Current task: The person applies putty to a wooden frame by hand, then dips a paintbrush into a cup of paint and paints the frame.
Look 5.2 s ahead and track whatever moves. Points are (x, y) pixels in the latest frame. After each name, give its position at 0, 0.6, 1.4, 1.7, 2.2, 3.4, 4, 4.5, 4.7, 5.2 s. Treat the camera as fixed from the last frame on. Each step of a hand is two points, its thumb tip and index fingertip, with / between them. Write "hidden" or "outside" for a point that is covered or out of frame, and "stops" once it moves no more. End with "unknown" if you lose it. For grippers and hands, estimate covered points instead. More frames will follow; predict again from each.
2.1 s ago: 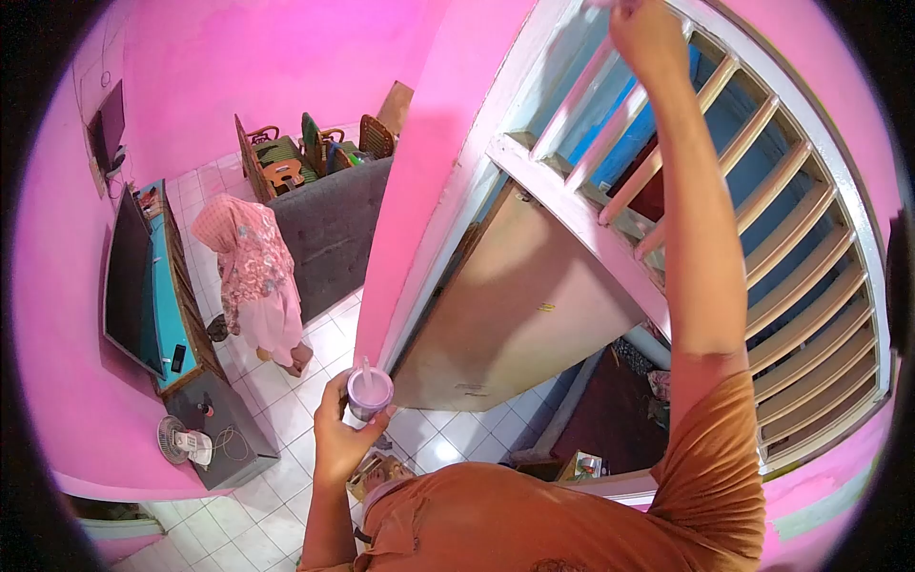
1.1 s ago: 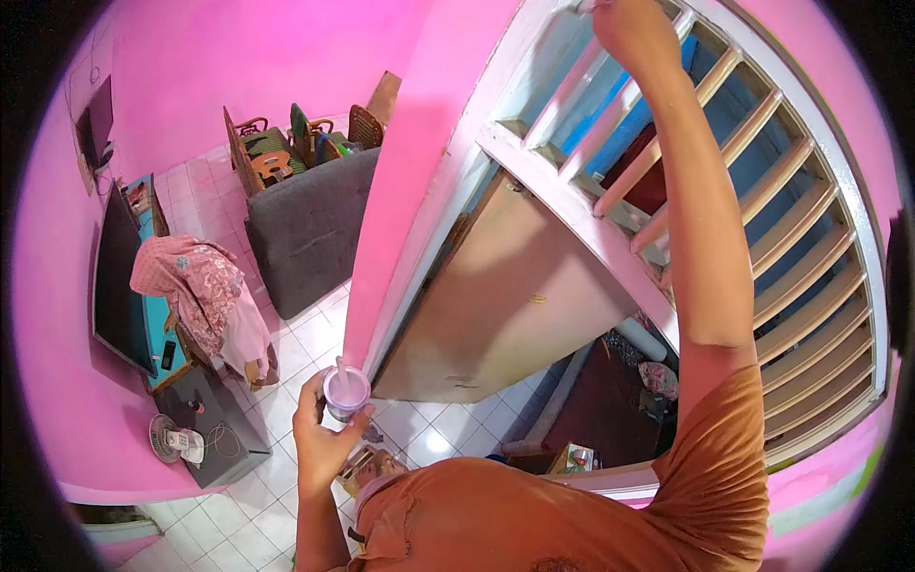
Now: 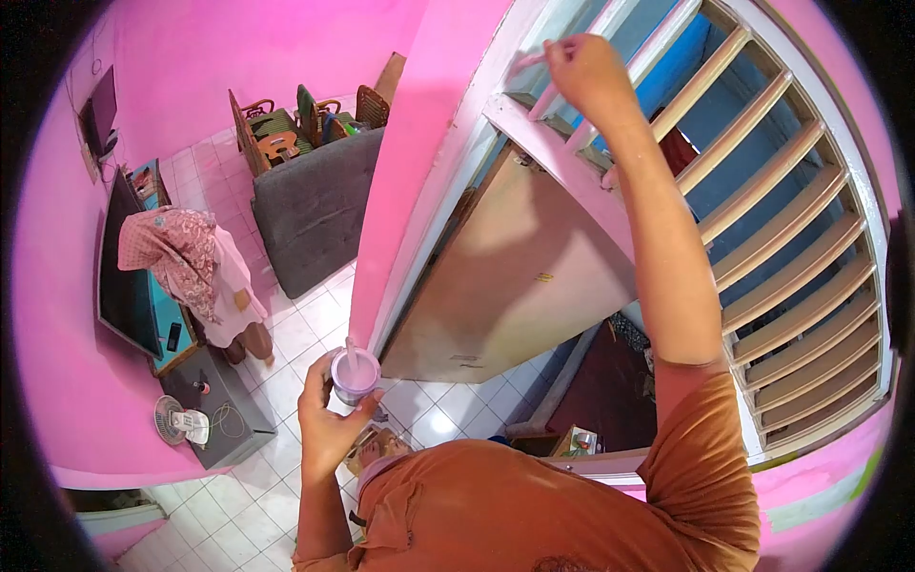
small plastic paint cup: (355, 375) (348, 376) (353, 370) (361, 364) (413, 356) (516, 356) (501, 343) stops
paintbrush: (540, 57) (538, 64) outside (617, 57) (591, 256) (615, 345) (613, 332) (714, 253) (823, 170) hidden
left hand: (379, 395)/(341, 351) (374, 396)/(337, 354) (376, 388)/(340, 347) (386, 385)/(353, 341) (432, 380)/(406, 332) (528, 375)/(507, 328) (515, 365)/(497, 320) stops
right hand: (546, 42)/(558, 59) (543, 47)/(559, 69) outside (620, 76)/(630, 65) (595, 295)/(607, 268) (624, 371)/(630, 358) (626, 358)/(637, 339) (723, 289)/(738, 263) (831, 217)/(841, 192) (847, 109)/(843, 93)

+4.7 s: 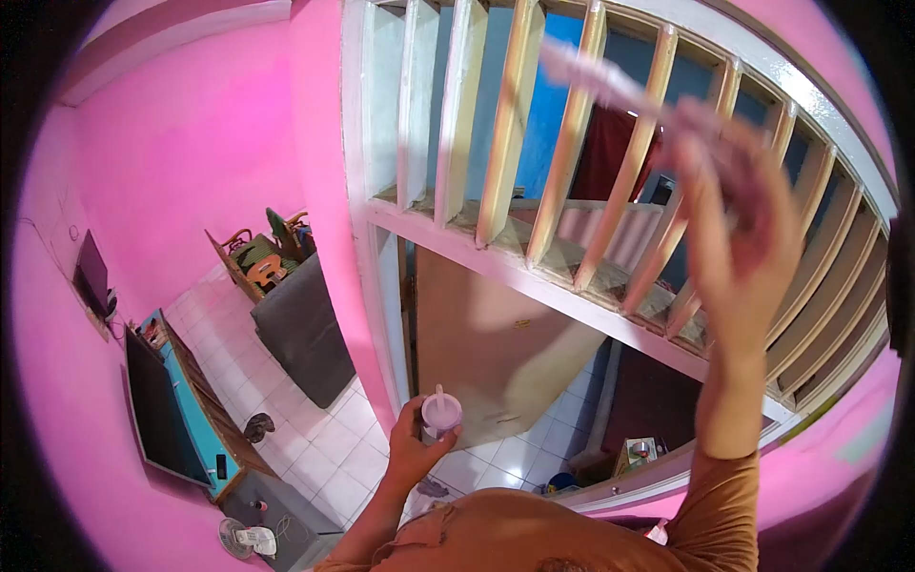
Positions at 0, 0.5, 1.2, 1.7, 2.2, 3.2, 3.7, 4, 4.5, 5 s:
small plastic paint cup: (440, 416) (444, 418) (442, 414) (445, 412) (444, 413) (456, 413) (465, 412) (472, 412) (473, 410) (480, 410)
paintbrush: (640, 103) hidden hidden hidden hidden (687, 25) (754, 51) (752, 64) (787, 87) (808, 105)
left hand: (460, 432)/(433, 397) (463, 434)/(436, 397) (461, 430)/(434, 395) (462, 429)/(436, 395) (462, 431)/(438, 396) (471, 432)/(448, 396) (479, 433)/(458, 394) (485, 432)/(464, 395) (486, 430)/(468, 395) (495, 430)/(474, 392)
right hand: (687, 157)/(691, 107) outside outside outside (729, 22)/(730, 16) (714, 29)/(712, 18) (794, 84)/(789, 62) (791, 97)/(783, 72) (822, 133)/(816, 100) (837, 156)/(832, 118)

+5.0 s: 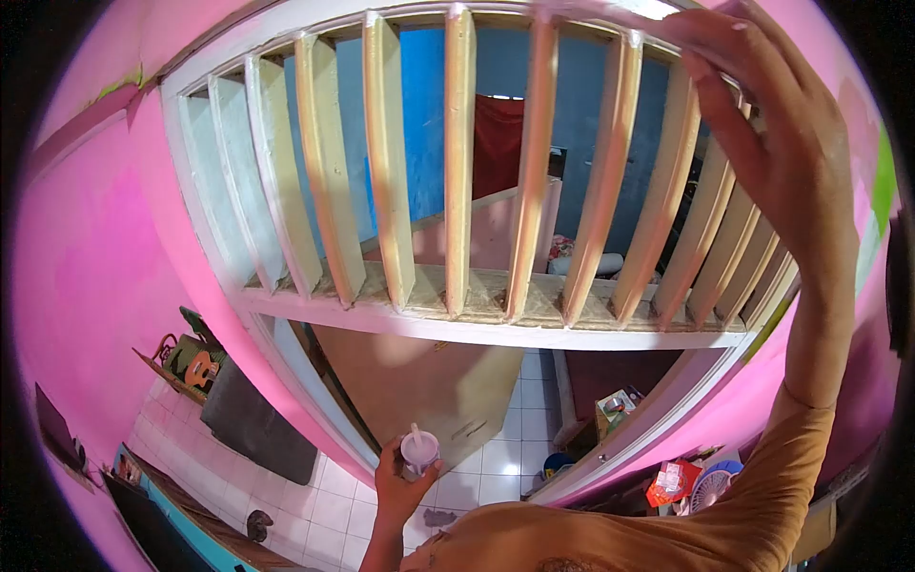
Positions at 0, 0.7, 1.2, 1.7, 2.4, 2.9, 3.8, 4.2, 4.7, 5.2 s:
small plastic paint cup: (419, 452) (431, 452) (435, 454) (442, 449) (448, 448) (458, 449) (465, 445) (472, 443) (474, 447) (484, 450)
paintbrush: (643, 24) (703, 56) (703, 66) (716, 85) (792, 127) (747, 109) (804, 163) (812, 167) (826, 187) (835, 192)
left hand: (441, 465)/(407, 437) (451, 465)/(424, 438) (458, 468)/(427, 437) (460, 464)/(431, 434) (468, 463)/(437, 432) (478, 464)/(450, 434) (484, 462)/(459, 433) (492, 459)/(469, 429) (494, 464)/(471, 434) (503, 466)/(483, 437)
right hand: (702, 71)/(681, 26) (722, 102)/(734, 79) (730, 117)/(736, 87) (757, 144)/(762, 132) (808, 173)/(813, 156) (774, 140)/(767, 123) (814, 194)/(817, 189) (817, 194)/(825, 185) (827, 208)/(835, 206) (839, 209)/(843, 207)

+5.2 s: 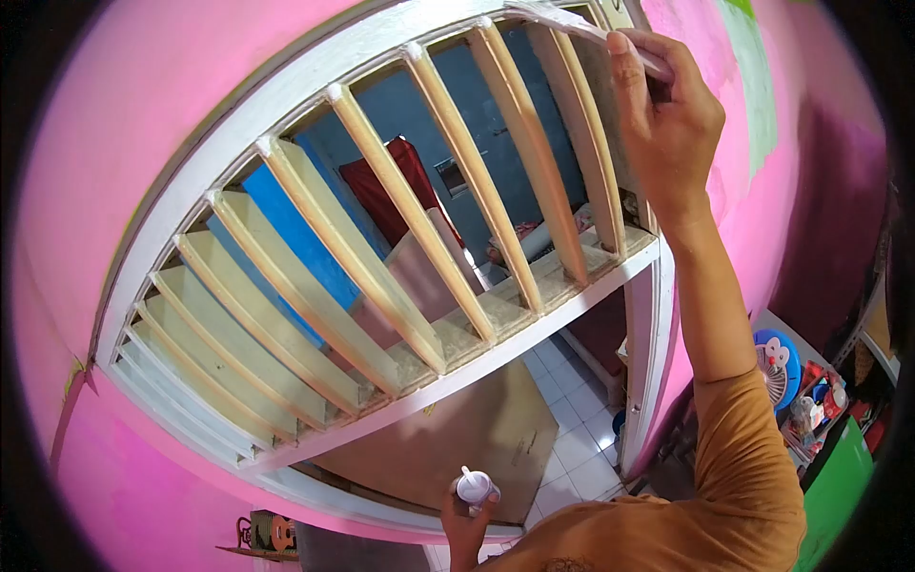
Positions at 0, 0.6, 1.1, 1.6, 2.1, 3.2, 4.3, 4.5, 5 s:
small plastic paint cup: (473, 490) (478, 485) (477, 476) (470, 480) (466, 483) (457, 483) (470, 462) (477, 457) (488, 452)
paintbrush: (589, 33) (609, 30) (637, 271) (466, 469) (457, 473) (475, 457) (505, 432) (510, 413) (669, 74)
left hand: (496, 496)/(468, 480) (502, 492)/(472, 473) (499, 485)/(462, 464) (491, 488)/(454, 468) (487, 492)/(449, 470) (479, 493)/(441, 471) (492, 475)/(455, 447) (500, 468)/(464, 439) (510, 463)/(481, 434)
right hand: (609, 48)/(620, 37) (635, 41)/(640, 29) (673, 253)/(667, 240) (490, 462)/(477, 458) (475, 468)/(460, 465) (495, 425)/(496, 432) (537, 388)/(534, 414) (553, 373)/(546, 396) (739, 57)/(715, 86)

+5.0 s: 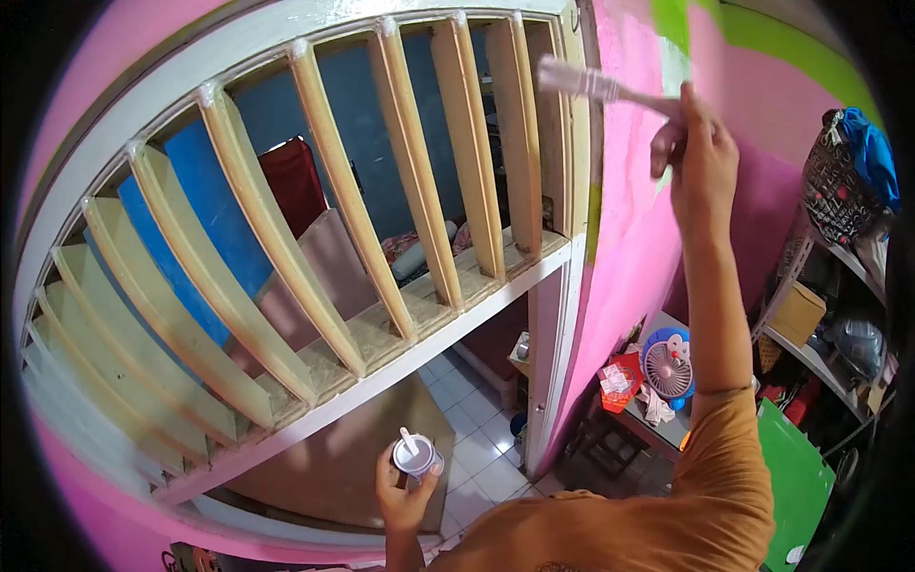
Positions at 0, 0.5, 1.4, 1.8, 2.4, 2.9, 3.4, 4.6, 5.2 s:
small plastic paint cup: (413, 458) (417, 457) hidden hidden (420, 463) (425, 467) (431, 464) (439, 464) (440, 467)
paintbrush: (622, 93) (613, 33) (590, 22) (591, 27) (632, 46) (623, 45) (617, 48) (599, 117) (596, 160)
right hand: (690, 89)/(660, 109) (649, 18)/(643, 35) outside/(625, 18) (615, 2)/(633, 24) (615, 13)/(628, 34) (653, 48)/(656, 48) (637, 60)/(642, 53) (616, 133)/(624, 124) (613, 174)/(620, 167)

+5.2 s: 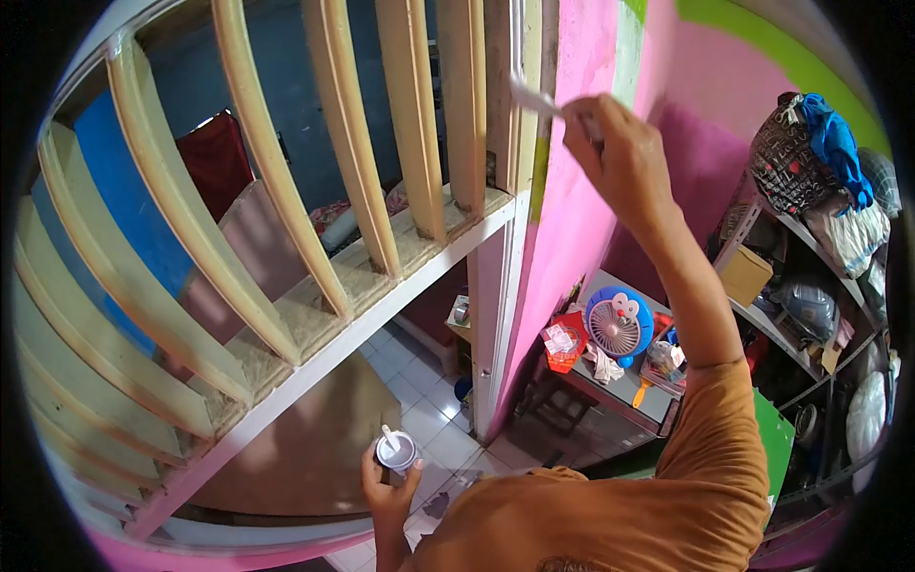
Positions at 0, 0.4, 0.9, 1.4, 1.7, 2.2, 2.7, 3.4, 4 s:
small plastic paint cup: (396, 452) (395, 459) (410, 448) (427, 430) (431, 423) (432, 419) (425, 424) stops
paintbrush: (553, 109) (556, 52) (555, 166) (563, 100) (552, 192) (550, 153) (546, 192) stops
left hand: (420, 462)/(383, 438) (418, 470)/(383, 445) (435, 459)/(396, 434) (451, 441)/(412, 417) (456, 434)/(419, 409) (455, 431)/(420, 403) (447, 436)/(414, 409) stops
right hand: (572, 124)/(580, 117) (577, 70)/(586, 58) (571, 165)/(580, 157) (580, 122)/(587, 112) (571, 207)/(577, 196) (572, 179)/(576, 165) (560, 201)/(566, 190) (572, 200)/(574, 193) (568, 197)/(573, 190)

